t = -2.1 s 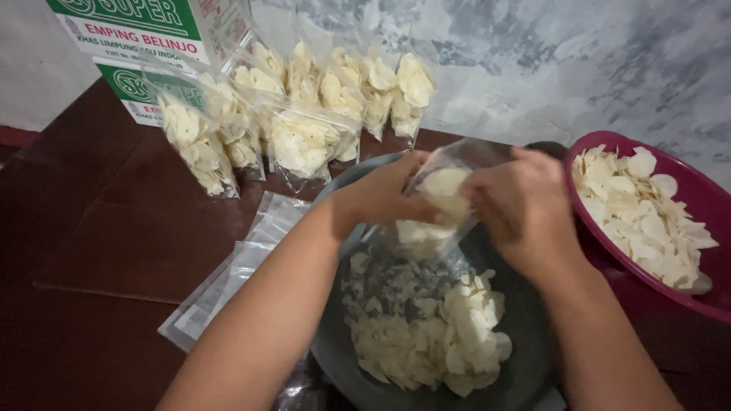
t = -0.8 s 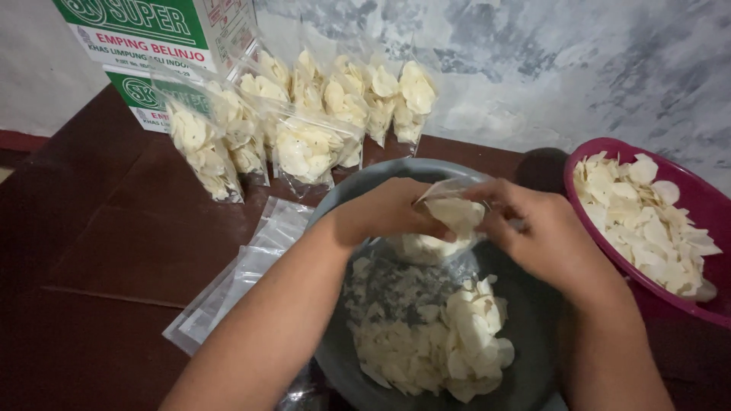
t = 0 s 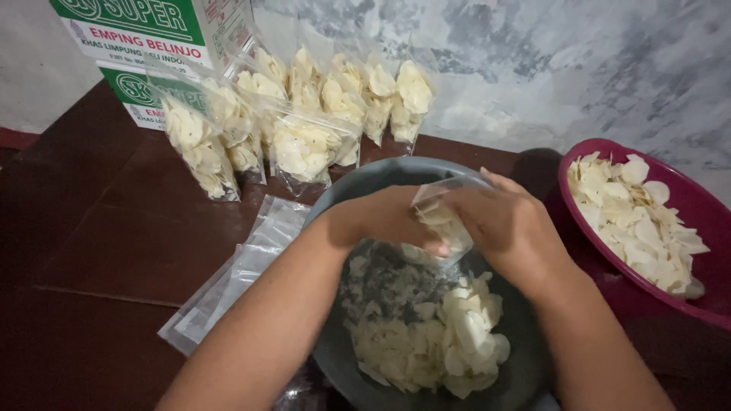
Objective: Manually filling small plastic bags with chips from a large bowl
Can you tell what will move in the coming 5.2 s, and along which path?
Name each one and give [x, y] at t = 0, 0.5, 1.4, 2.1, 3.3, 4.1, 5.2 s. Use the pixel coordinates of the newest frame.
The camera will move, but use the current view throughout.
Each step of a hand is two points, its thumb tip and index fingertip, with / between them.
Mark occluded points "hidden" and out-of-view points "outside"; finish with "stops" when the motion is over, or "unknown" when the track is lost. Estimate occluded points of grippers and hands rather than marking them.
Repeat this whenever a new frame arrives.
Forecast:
clear zip bag of chips: [443, 224] [445, 228] [445, 226] [434, 220] [426, 196] [432, 208] [440, 210]
handful of pale chips: hidden hidden hidden hidden [435, 337] [467, 176] [452, 205]
left hand: [449, 256]/[455, 197] [443, 252]/[458, 216] [445, 253]/[454, 216] [446, 234]/[449, 199] [445, 210]/[430, 175] [451, 228]/[445, 168] [467, 243]/[469, 174]
right hand: [455, 203]/[444, 203] [483, 233]/[445, 210] [478, 212]/[453, 197] [466, 201]/[470, 199] [443, 345]/[433, 332] [485, 183]/[485, 153] [469, 190]/[466, 193]

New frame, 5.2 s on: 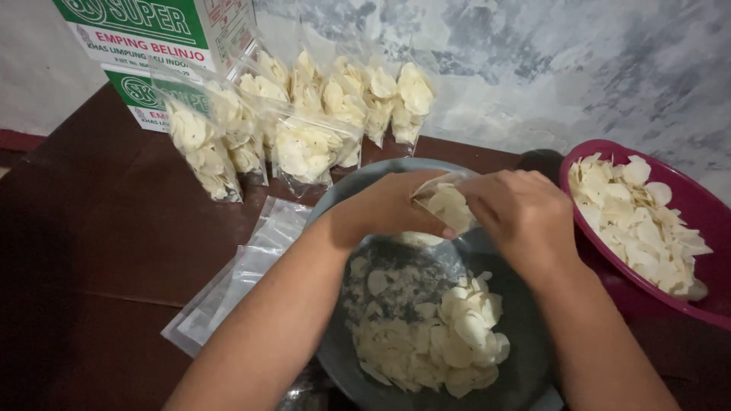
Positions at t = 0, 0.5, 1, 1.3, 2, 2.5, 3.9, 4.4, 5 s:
left hand: [468, 243]/[469, 174] [460, 251]/[472, 187] [457, 236]/[467, 187] [449, 231]/[463, 208] [444, 227]/[451, 189] [445, 238]/[459, 190] [447, 245]/[461, 184] [450, 261]/[467, 198] [453, 235]/[455, 200]
right hand: [469, 190]/[466, 193] [460, 213]/[449, 209] [498, 190]/[483, 193] [463, 227]/[445, 209] [476, 212]/[485, 209] [478, 228]/[480, 194] [483, 213]/[465, 195] [465, 221]/[448, 212] [453, 221]/[464, 226]

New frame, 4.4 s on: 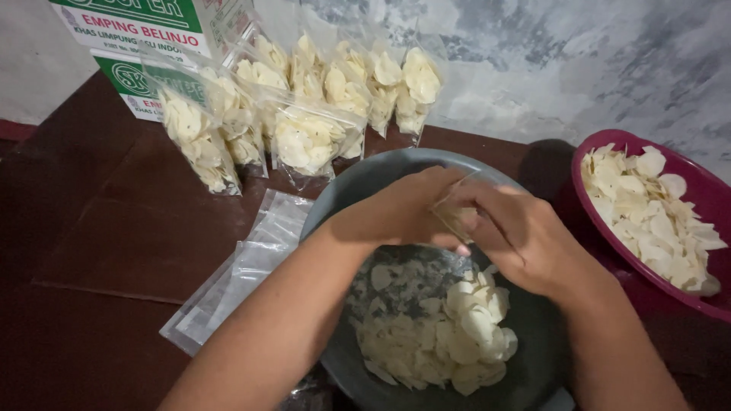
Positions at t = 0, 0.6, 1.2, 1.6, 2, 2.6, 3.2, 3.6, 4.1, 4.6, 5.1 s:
clear zip bag of chips: [453, 216] [445, 212] [442, 220] [441, 217] [443, 217] [441, 199] [436, 190] [442, 199] [444, 211] stops
handful of pale chips: hidden hidden hidden hidden hidden hidden [451, 314] [461, 195] [456, 207] hidden hidden
left hand: [455, 257]/[473, 191] [458, 231]/[460, 193] [472, 217]/[458, 205] [471, 231]/[470, 190] [463, 225]/[474, 174] [457, 208]/[435, 177] [451, 210]/[433, 166] [448, 227]/[443, 174] [460, 234]/[460, 170] [462, 238]/[465, 158] [469, 249]/[478, 167]
right hand: [472, 217]/[454, 207] [459, 216]/[469, 221] [465, 205]/[464, 201] [451, 215]/[454, 208] [443, 220]/[441, 215] [445, 263]/[451, 266] [450, 312]/[438, 297] [485, 201]/[499, 190] [476, 188]/[472, 188] [457, 188]/[457, 203] [455, 192]/[448, 199]

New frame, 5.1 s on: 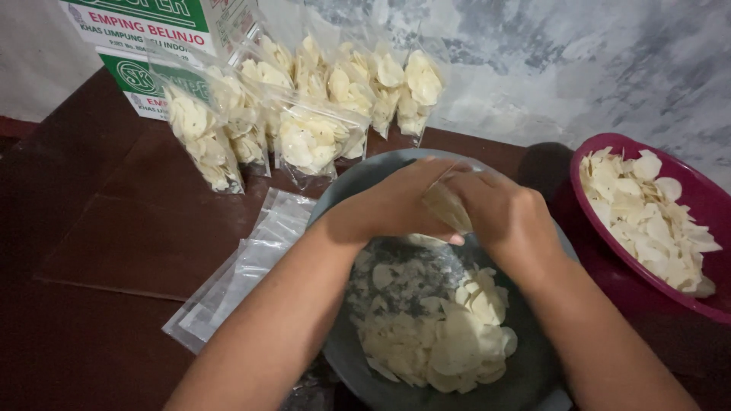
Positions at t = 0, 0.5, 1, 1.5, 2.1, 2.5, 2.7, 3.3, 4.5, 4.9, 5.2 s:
clear zip bag of chips: [443, 208] [447, 210] [446, 205] [443, 216] [447, 210] [451, 210] [449, 205] [452, 221] [461, 201] [460, 210] [458, 210]
left hand: [472, 245]/[482, 165] [462, 248]/[471, 162] [469, 222]/[466, 150] [474, 221]/[469, 202] [444, 233]/[457, 178] [450, 239]/[465, 187] [455, 221]/[462, 168] [480, 223]/[464, 148] [458, 229]/[459, 183] [456, 243]/[466, 193] [454, 235]/[465, 188]
right hand: [459, 189]/[452, 196] [466, 210]/[462, 211] [472, 186]/[466, 166] [482, 193]/[476, 190] [485, 194]/[488, 183] [471, 220]/[474, 201] [485, 201]/[498, 187] [530, 178]/[522, 169] [523, 177]/[496, 182] [480, 204]/[468, 208] [491, 193]/[481, 191]

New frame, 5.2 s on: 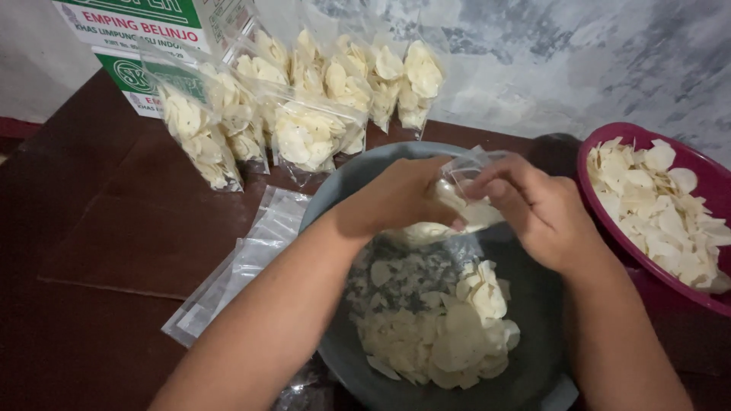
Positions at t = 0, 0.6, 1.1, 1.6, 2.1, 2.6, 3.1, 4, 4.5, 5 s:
clear zip bag of chips: [457, 205] [455, 205] [452, 207] [445, 209] [453, 184] [452, 187] [450, 192] [455, 199] stops
handful of pale chips: hidden hidden hidden hidden [453, 339] [440, 344] [521, 162] [471, 184] [503, 180] [478, 178]
left hand: [453, 230]/[464, 183] [454, 229]/[459, 179] [463, 228]/[467, 193] [457, 226]/[471, 180] [461, 207]/[448, 149] [451, 210]/[444, 142] [452, 217]/[457, 157] [449, 225]/[466, 181] [450, 225]/[463, 179] [451, 227]/[459, 186]
right hand: [489, 187]/[479, 185] [490, 185]/[487, 182] [459, 212]/[453, 199] [466, 200]/[467, 190] [442, 312]/[427, 295] [461, 365]/[431, 341] [515, 186]/[543, 160] [491, 188]/[494, 174] [524, 168]/[529, 162] [508, 178]/[503, 162]

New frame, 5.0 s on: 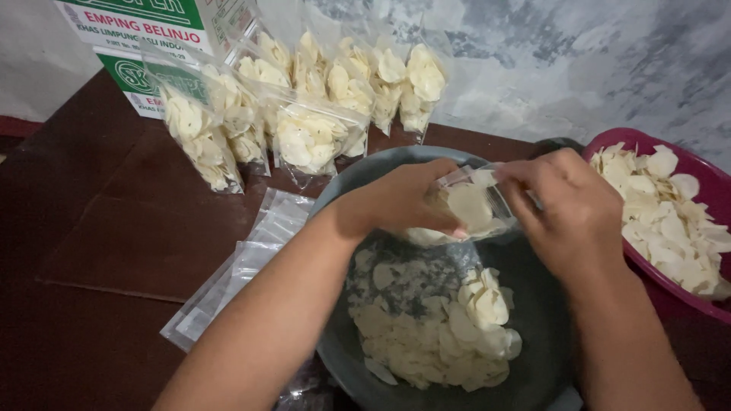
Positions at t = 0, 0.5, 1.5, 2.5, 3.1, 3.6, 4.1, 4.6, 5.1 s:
left hand: [454, 231]/[462, 190] [452, 239]/[453, 202] [454, 236]/[474, 191] [442, 229]/[461, 185] [450, 250]/[471, 191] [454, 234]/[470, 209] [462, 226]/[447, 188] [459, 233]/[456, 194] [465, 221]/[452, 181]
right hand: [513, 183]/[508, 166] [492, 203]/[489, 191] [497, 242]/[471, 208] [505, 197]/[502, 172] [486, 227]/[475, 208] [474, 216]/[459, 197] [490, 194]/[479, 182] [458, 222]/[454, 210] [500, 188]/[496, 180]

